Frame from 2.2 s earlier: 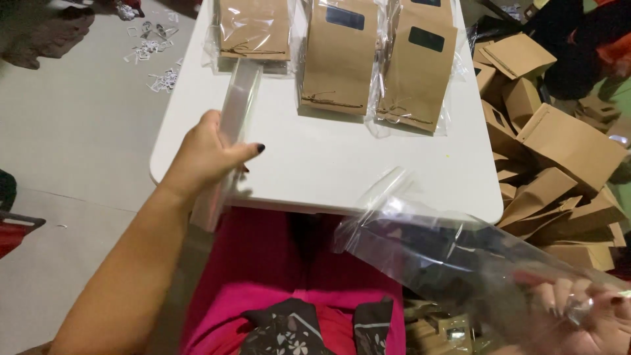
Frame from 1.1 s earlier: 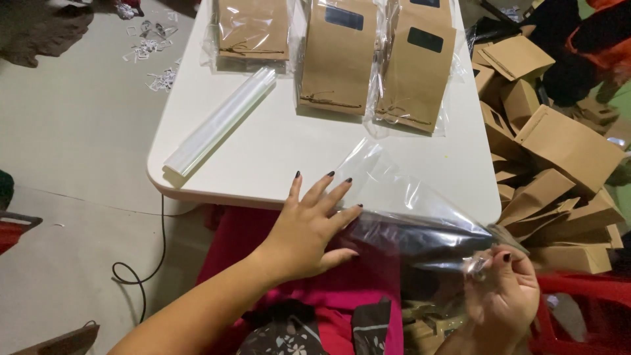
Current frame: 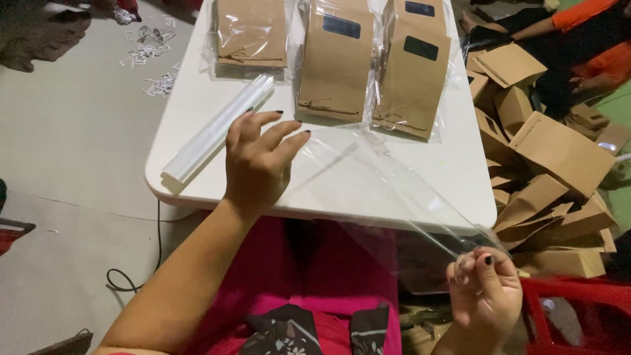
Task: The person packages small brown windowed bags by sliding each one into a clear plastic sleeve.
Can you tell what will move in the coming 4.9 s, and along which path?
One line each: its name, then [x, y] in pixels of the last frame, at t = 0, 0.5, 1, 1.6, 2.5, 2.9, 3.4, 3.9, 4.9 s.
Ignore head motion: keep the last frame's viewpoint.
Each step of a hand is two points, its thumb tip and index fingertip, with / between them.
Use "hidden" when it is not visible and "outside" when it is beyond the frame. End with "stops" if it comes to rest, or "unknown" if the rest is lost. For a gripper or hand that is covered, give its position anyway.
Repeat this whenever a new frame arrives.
clear plastic sleeve: [380, 202] [374, 198] [327, 188] [315, 193] [329, 201] [325, 205] [347, 244] [379, 227] [371, 153]
left hand: [287, 135]/[305, 137] [298, 203]/[318, 177] [361, 256]/[364, 256] [354, 255]/[348, 257] [302, 263]/[299, 277] [311, 241]/[326, 228] [345, 342]/[359, 332] [321, 309]/[334, 298] [318, 189]/[334, 165]
right hand: [487, 257]/[480, 254] [467, 250]/[463, 251] [371, 263]/[379, 268] [352, 283]/[379, 234] [424, 242]/[416, 241] [411, 291]/[407, 277] [412, 229]/[397, 199] [446, 142]/[465, 110] [434, 156]/[441, 144]

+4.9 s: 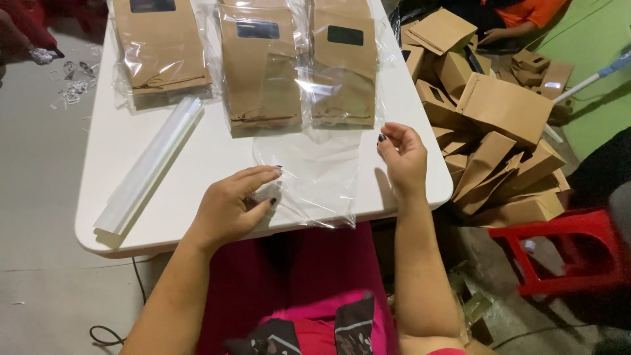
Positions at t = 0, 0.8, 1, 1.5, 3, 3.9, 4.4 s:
clear plastic sleeve: [315, 153] [299, 141] [294, 142] [292, 144] [289, 150] stops
left hand: [269, 203]/[280, 175] [256, 199]/[280, 178] [252, 192]/[273, 181] [256, 193]/[273, 178] [254, 194]/[275, 190] [247, 192]/[267, 178] [246, 197]/[269, 188]
right hand: [380, 141]/[385, 128] [343, 184]/[337, 164] [339, 184]/[348, 167] [348, 187]/[347, 181] [345, 185]/[342, 177] [333, 191]/[336, 185] [333, 191]/[337, 186]

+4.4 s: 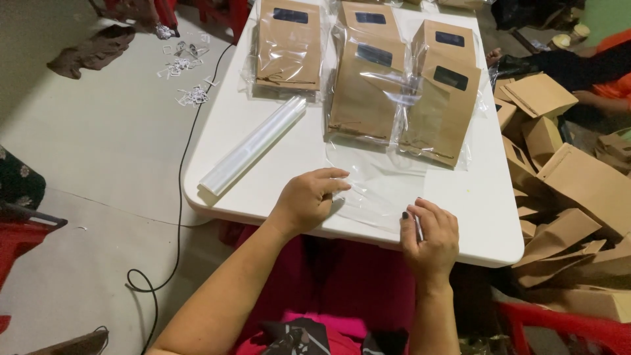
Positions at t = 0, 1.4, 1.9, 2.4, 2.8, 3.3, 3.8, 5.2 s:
brown windowed paper bag with twine: [587, 300] [587, 300] [587, 300] [587, 300] [592, 297] [616, 295] outside [399, 199]
left hand: [325, 194]/[348, 192] [329, 206]/[350, 188] [324, 211]/[349, 199] [323, 207]/[346, 197] [325, 207]/[348, 197] [327, 208]/[349, 198] [324, 209]/[348, 198] [354, 230]/[345, 211]
right hand: [404, 214]/[408, 210] [333, 246]/[341, 209] [475, 273]/[475, 267] [613, 310]/outside [589, 284]/[630, 317] outside outside [468, 180]/[462, 177]

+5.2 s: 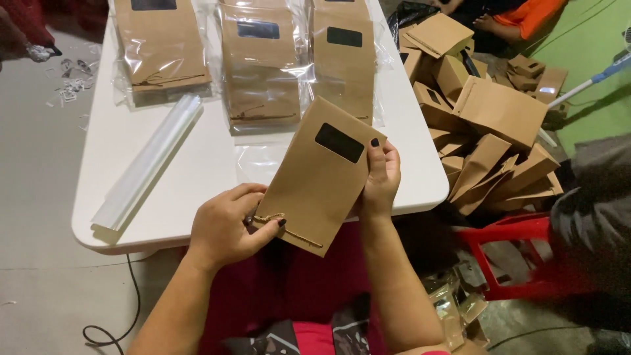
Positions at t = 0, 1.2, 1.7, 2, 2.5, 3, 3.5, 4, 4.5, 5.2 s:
clear plastic sleeve: [278, 150] [272, 148] [271, 148] [271, 148] [270, 149] [273, 152] [297, 160] [300, 161] [305, 161] [295, 159]
brown windowed paper bag with twine: [318, 177] [320, 179] [320, 179] [320, 179] [321, 180] [318, 167] [347, 244] [348, 269] [303, 306] [308, 281]
left hand: [281, 222]/[268, 205] [278, 223]/[266, 207] [274, 223]/[266, 208] [276, 225]/[267, 208] [272, 227]/[266, 213] [279, 229]/[270, 208] [247, 212]/[248, 210] [254, 216]/[269, 204] [257, 218]/[271, 195] [262, 226]/[272, 201]
right hand: [375, 142]/[372, 139] [376, 147]/[374, 142] [376, 147]/[374, 142] [376, 146]/[373, 142] [377, 146]/[373, 140] [350, 182]/[362, 153] [395, 235]/[384, 209] [390, 255]/[372, 230] [337, 277]/[315, 253] [352, 261]/[336, 231]

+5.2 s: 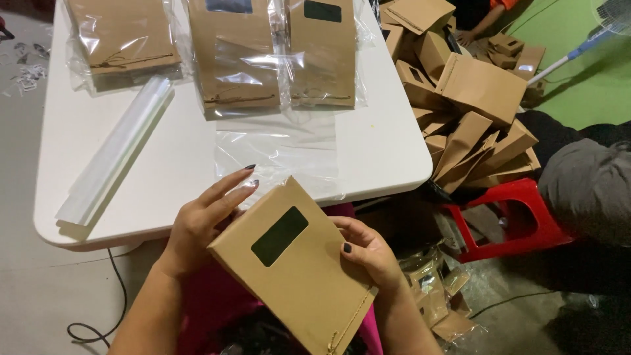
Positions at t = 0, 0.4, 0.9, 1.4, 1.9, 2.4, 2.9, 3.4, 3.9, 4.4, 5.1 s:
clear plastic sleeve: [276, 143] [265, 138] [259, 139] [246, 138] [237, 150] [245, 166] [253, 171] [279, 194] [302, 230] [300, 249] [301, 268]
brown windowed paper bag with twine: [296, 266] [305, 248] [307, 251] [305, 250] [293, 253] [292, 266] [298, 269] [297, 276] [307, 276] stops
left hand: [246, 214]/[255, 188] [243, 216]/[248, 182] [233, 217]/[237, 187] [232, 237]/[249, 213] [211, 226]/[227, 250] [253, 240]/[268, 233] [260, 246]/[270, 229] [277, 275]/[277, 247] [276, 337]/[285, 314] [277, 262]/[262, 225] [270, 257]/[261, 218]
right hand: [339, 244]/[322, 215] [350, 233]/[341, 207] [348, 235]/[344, 210] [345, 235]/[342, 212] [335, 241]/[331, 218] [336, 252]/[336, 223] [339, 209]/[333, 204] [352, 259]/[343, 257] [356, 248]/[350, 213] [320, 295]/[322, 262] [321, 265]/[327, 238]

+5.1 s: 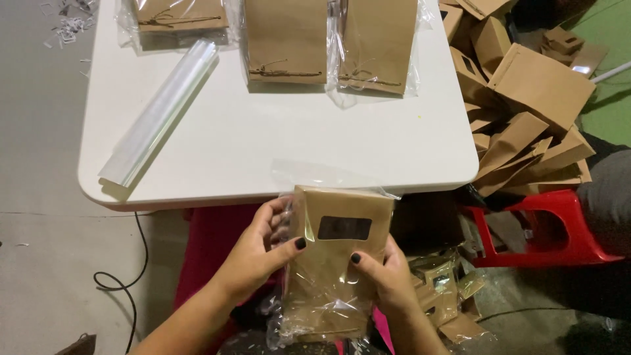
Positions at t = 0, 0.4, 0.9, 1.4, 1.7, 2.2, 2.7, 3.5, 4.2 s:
clear plastic sleeve: [330, 256] [337, 268] [301, 150] [299, 122] [307, 129] [306, 122] [309, 128] [305, 131] [300, 124]
brown windowed paper bag with twine: [333, 263] [337, 267] [295, 137] [293, 110] [294, 110] [284, 96] [283, 99] [284, 103] [265, 105]
left hand: [305, 243]/[294, 201] [323, 254]/[310, 210] [274, 114]/[264, 100] [277, 87]/[262, 86] [277, 83]/[264, 87] [250, 83]/[255, 83] [241, 83]/[250, 83] [256, 75]/[245, 81] [225, 118]/[222, 104]
right hand: [351, 257]/[356, 229] [388, 245]/[379, 209] [400, 202]/[394, 170] [371, 177]/[374, 169] [424, 171]/[407, 174] [309, 239]/[320, 194] [340, 250]/[341, 251] [390, 165]/[404, 164] [339, 293]/[317, 251]

